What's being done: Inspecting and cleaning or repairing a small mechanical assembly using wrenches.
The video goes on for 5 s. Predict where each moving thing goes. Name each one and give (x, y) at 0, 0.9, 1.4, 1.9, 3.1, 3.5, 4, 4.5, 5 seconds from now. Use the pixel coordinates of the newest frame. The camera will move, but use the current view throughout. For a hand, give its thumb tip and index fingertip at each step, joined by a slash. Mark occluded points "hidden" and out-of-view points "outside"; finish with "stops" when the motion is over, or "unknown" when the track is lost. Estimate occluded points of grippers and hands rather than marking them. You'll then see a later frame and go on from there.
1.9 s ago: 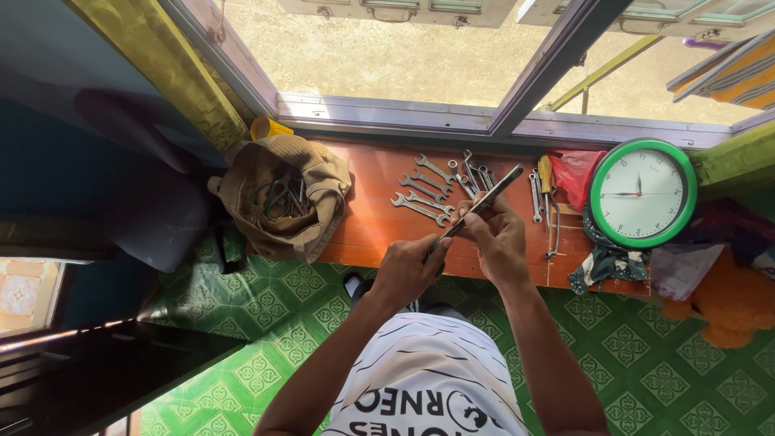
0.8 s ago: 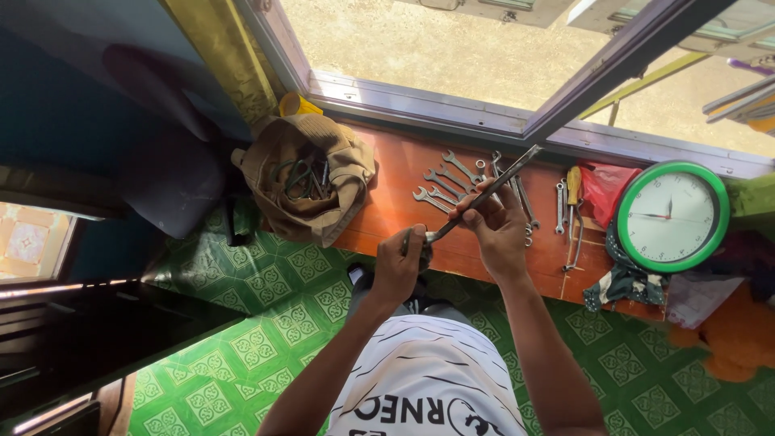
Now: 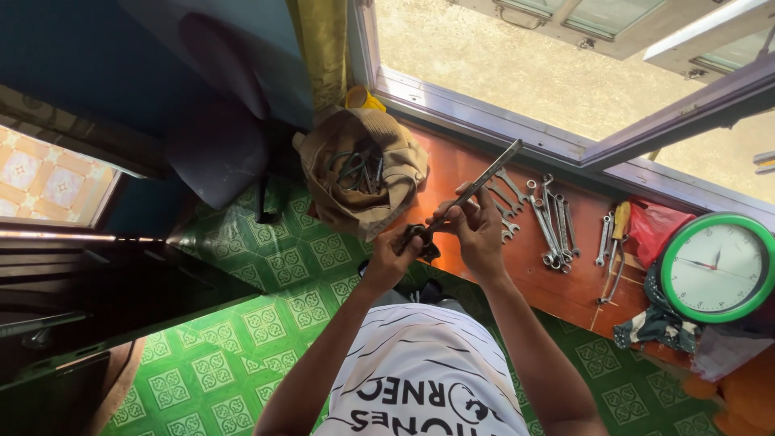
long flat metal tool: (477, 184) (415, 158) (379, 187) (376, 165) (366, 161) (368, 165) hidden hidden hidden
dark green dotted rag: (419, 241) (334, 213) (325, 201) (324, 189) (324, 180) (319, 187) (362, 207) (434, 245) (448, 242)
left hand: (421, 239)/(427, 233) (344, 204)/(338, 205) (330, 199)/(328, 196) (328, 186)/(328, 186) (326, 177)/(326, 175) (322, 182)/(322, 182) (361, 211)/(365, 192) (434, 243)/(441, 234) (454, 243)/(459, 234)
right hand: (452, 207)/(456, 192) (406, 164)/(404, 176) (376, 197)/(372, 198) (368, 175)/(371, 168) (360, 190)/(363, 179) (363, 185)/(361, 180) (411, 212)/(412, 212) (494, 266)/(488, 265) (529, 267)/(529, 266)

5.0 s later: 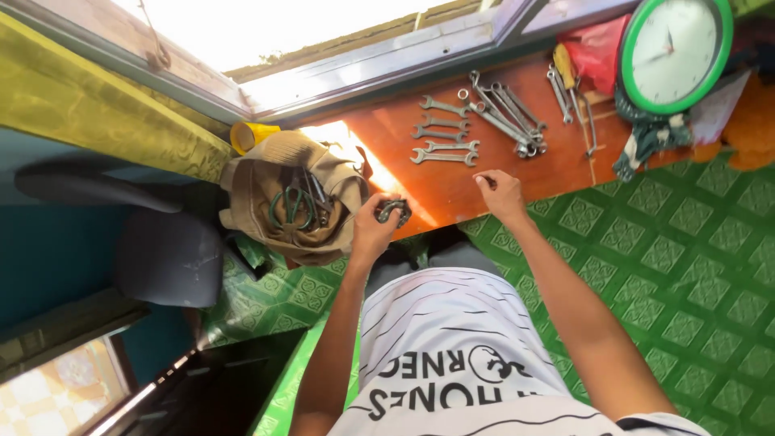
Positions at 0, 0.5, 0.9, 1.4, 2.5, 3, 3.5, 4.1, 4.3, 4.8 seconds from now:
dark green dotted rag: (392, 212) (407, 195) (418, 185) (421, 187) (401, 208) (385, 177) (419, 193) (408, 213) (407, 212) (410, 204)
large open-end wrench: (444, 156) (444, 156) (444, 156) (432, 154) (443, 157) (447, 166) (438, 189) (436, 174) (438, 169) (436, 166)
left hand: (397, 210)/(396, 198) (411, 193)/(408, 183) (420, 182)/(415, 176) (422, 185)/(417, 178) (402, 207)/(401, 197) (371, 177)/(382, 172) (417, 191)/(414, 168) (400, 230)/(398, 195) (389, 236)/(395, 194) (413, 225)/(414, 213)
right hand: (478, 177)/(478, 174) (457, 162)/(455, 154) (452, 157)/(451, 149) (447, 157)/(448, 150) (464, 165)/(459, 152) (454, 179)/(455, 175) (442, 205)/(439, 200) (416, 207)/(416, 175) (421, 193)/(417, 191) (432, 183)/(415, 192)

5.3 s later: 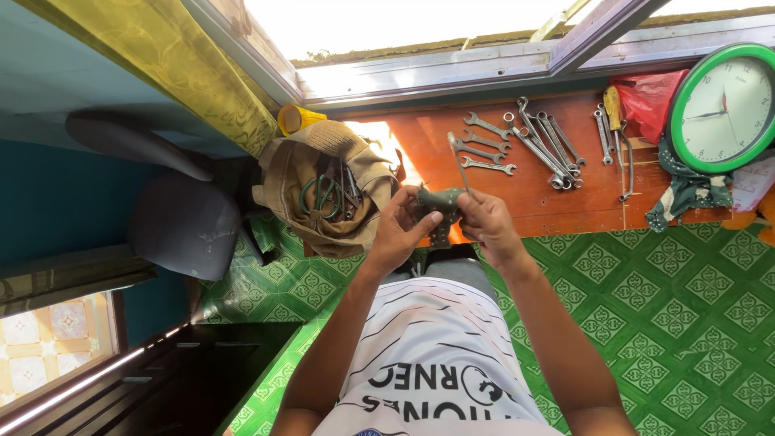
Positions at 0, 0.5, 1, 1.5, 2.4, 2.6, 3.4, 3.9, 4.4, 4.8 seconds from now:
dark green dotted rag: (440, 207) (433, 203) (414, 191) (416, 197) (454, 204) (472, 209) (555, 217) (576, 209) (573, 204) (558, 198)
large open-end wrench: (464, 180) (472, 180) (443, 209) (445, 216) (472, 229) (495, 234) (580, 231) (585, 222) (543, 207) (563, 190)
left hand: (438, 218)/(431, 200) (429, 210)/(424, 193) (398, 184)/(399, 182) (404, 219)/(406, 171) (458, 211)/(453, 189) (476, 206)/(477, 199) (548, 218)/(553, 203) (574, 202)/(580, 182) (570, 203)/(568, 170) (535, 223)/(542, 175)
right hand: (464, 197)/(448, 201) (452, 200)/(453, 205) (454, 218)/(439, 222) (450, 230)/(440, 231) (476, 241)/(466, 236) (497, 244)/(486, 236) (604, 235)/(590, 253) (593, 226)/(580, 235) (569, 211)/(563, 228) (576, 204)/(573, 225)

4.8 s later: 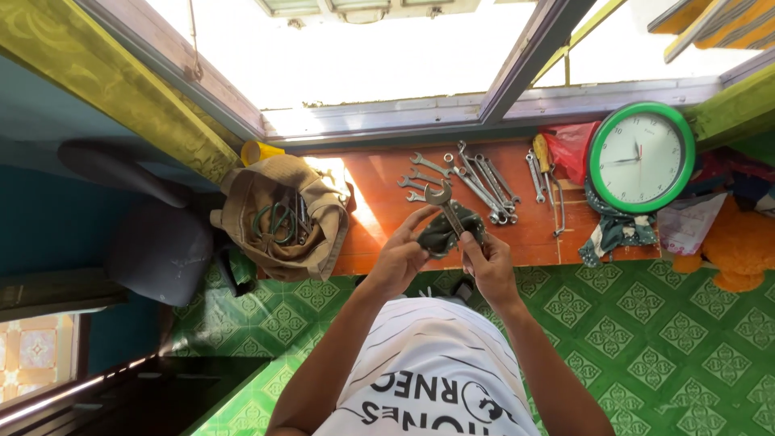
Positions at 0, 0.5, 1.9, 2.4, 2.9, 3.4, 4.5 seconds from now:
dark green dotted rag: (448, 230) (441, 215) (365, 223) (331, 222) (376, 211) (413, 202) (456, 200)
large open-end wrench: (455, 223) (464, 227) (388, 248) (363, 246) (391, 238) (433, 229) (464, 231)
left hand: (424, 252)/(436, 209) (427, 243)/(415, 185) (360, 227)/(354, 193) (331, 221)/(326, 197) (373, 214)/(365, 191) (406, 196)/(404, 184) (452, 204)/(438, 186)
right hand: (466, 236)/(465, 256) (476, 240)/(466, 240) (398, 249)/(407, 273) (366, 254)/(370, 272) (393, 242)/(394, 267) (444, 225)/(432, 246) (473, 224)/(465, 247)

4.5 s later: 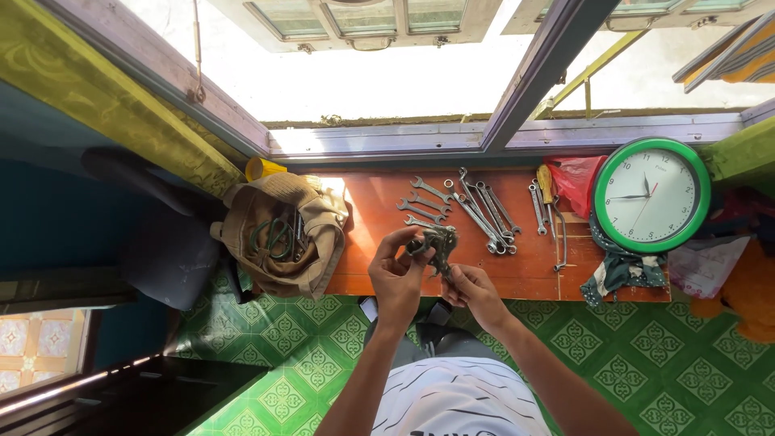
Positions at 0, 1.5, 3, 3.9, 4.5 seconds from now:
dark green dotted rag: (434, 246) (379, 255) (401, 245) (420, 280) (411, 288)
large open-end wrench: (447, 272) (395, 245) (404, 256) (415, 248) (439, 257)
left hand: (429, 250)/(416, 230) (345, 246)/(381, 211) (395, 248)/(402, 233) (413, 276)/(420, 267) (411, 285)/(416, 279)
right hand: (456, 267)/(447, 289) (409, 261)/(416, 231) (419, 289)/(418, 263) (428, 298)/(430, 288) (437, 267)/(434, 257)

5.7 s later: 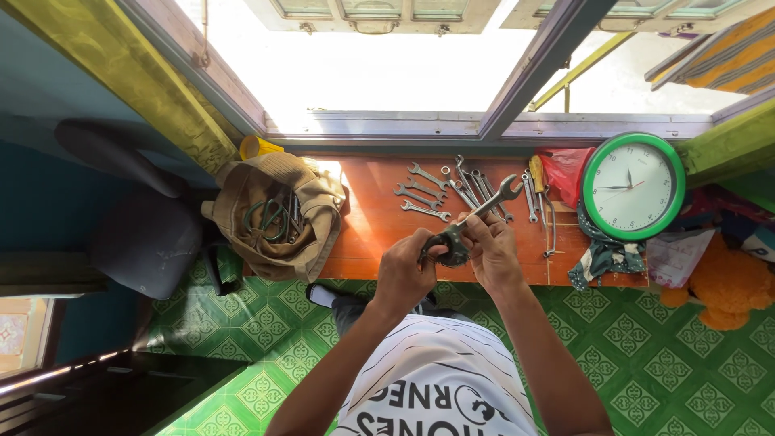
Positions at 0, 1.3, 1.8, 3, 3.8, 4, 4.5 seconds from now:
dark green dotted rag: (447, 247) (450, 227) (468, 225) (426, 215) (352, 214) (352, 218) (357, 205)
large open-end wrench: (481, 210) (575, 195) (482, 250) (459, 243) (402, 237) (396, 241) (406, 228)
left hand: (441, 245)/(431, 246) (447, 234)/(446, 241) (483, 233)/(465, 214) (447, 218)/(435, 209) (368, 213)/(353, 186) (371, 218)/(362, 193) (346, 211)/(356, 196)
right hand: (474, 217)/(465, 215) (579, 189)/(571, 184) (480, 244)/(473, 249) (470, 230)/(466, 265) (405, 251)/(406, 267) (398, 255)/(397, 268) (407, 245)/(399, 258)

